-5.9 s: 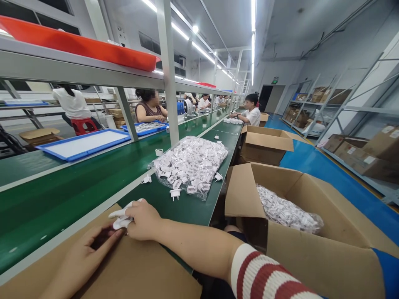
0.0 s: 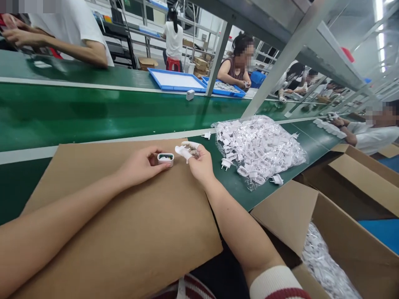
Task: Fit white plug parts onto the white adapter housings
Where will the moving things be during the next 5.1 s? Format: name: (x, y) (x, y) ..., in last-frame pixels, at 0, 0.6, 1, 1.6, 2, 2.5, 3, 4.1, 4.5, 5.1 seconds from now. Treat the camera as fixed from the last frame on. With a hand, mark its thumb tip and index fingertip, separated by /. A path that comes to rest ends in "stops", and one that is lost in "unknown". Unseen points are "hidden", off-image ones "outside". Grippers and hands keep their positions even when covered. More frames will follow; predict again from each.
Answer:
white two-pin plug part: (183, 152) (182, 154) (167, 156) (167, 154) (151, 132) hidden hidden hidden hidden hidden
white adapter housing: (165, 159) (161, 158) (160, 159) (165, 161) (156, 135) (141, 127) (122, 116) hidden hidden hidden
white two-pin plug part: (197, 158) (197, 158) (197, 158) (197, 158) (195, 153) (192, 147) (185, 144) stops
left hand: (173, 164)/(166, 157) (170, 164)/(168, 158) (169, 164)/(168, 158) (166, 163)/(161, 167) (161, 140)/(153, 138) unknown
right hand: (178, 149)/(181, 144) (182, 156)/(179, 149) (174, 160)/(161, 150) (176, 163)/(165, 157) (179, 156)/(187, 142) (188, 150)/(189, 140) (178, 143)/(183, 140) (181, 142)/(184, 138) stops

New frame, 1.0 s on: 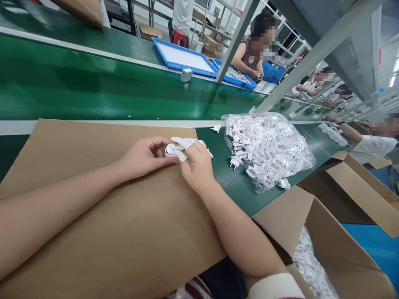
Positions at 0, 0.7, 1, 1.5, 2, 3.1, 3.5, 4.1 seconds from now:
white two-pin plug part: (175, 148) (175, 146) (157, 116) hidden hidden hidden hidden hidden
white adapter housing: (171, 153) (175, 155) (164, 121) (147, 108) (123, 89) hidden hidden hidden
white two-pin plug part: (208, 154) (208, 154) (207, 148) (205, 141) (198, 136) (202, 139) (203, 138) (199, 140)
left hand: (177, 157)/(174, 150) (173, 156)/(166, 160) (168, 128)/(158, 124) unknown
right hand: (183, 153)/(169, 140) (184, 157)/(172, 148) (190, 150)/(199, 133) (200, 143)/(202, 131) (189, 134)/(194, 131) (193, 132)/(195, 129) stops

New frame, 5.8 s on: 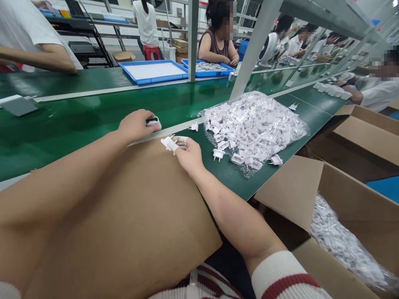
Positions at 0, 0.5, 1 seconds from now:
white two-pin plug part: (170, 145) (161, 153) (159, 157)
white adapter housing: (153, 124) (155, 165) (151, 164)
left hand: (161, 128)/(155, 122) (166, 167)/(162, 158) (164, 166)/(162, 156)
right hand: (168, 144)/(170, 140) (170, 155)/(159, 147) (169, 160)/(156, 155)

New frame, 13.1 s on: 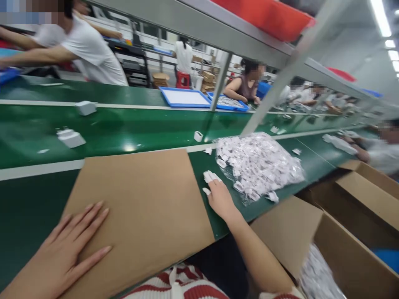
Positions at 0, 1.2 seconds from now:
white adapter housing: (198, 136) (174, 148)
left hand: (102, 246)/(107, 216) (174, 151)/(177, 144)

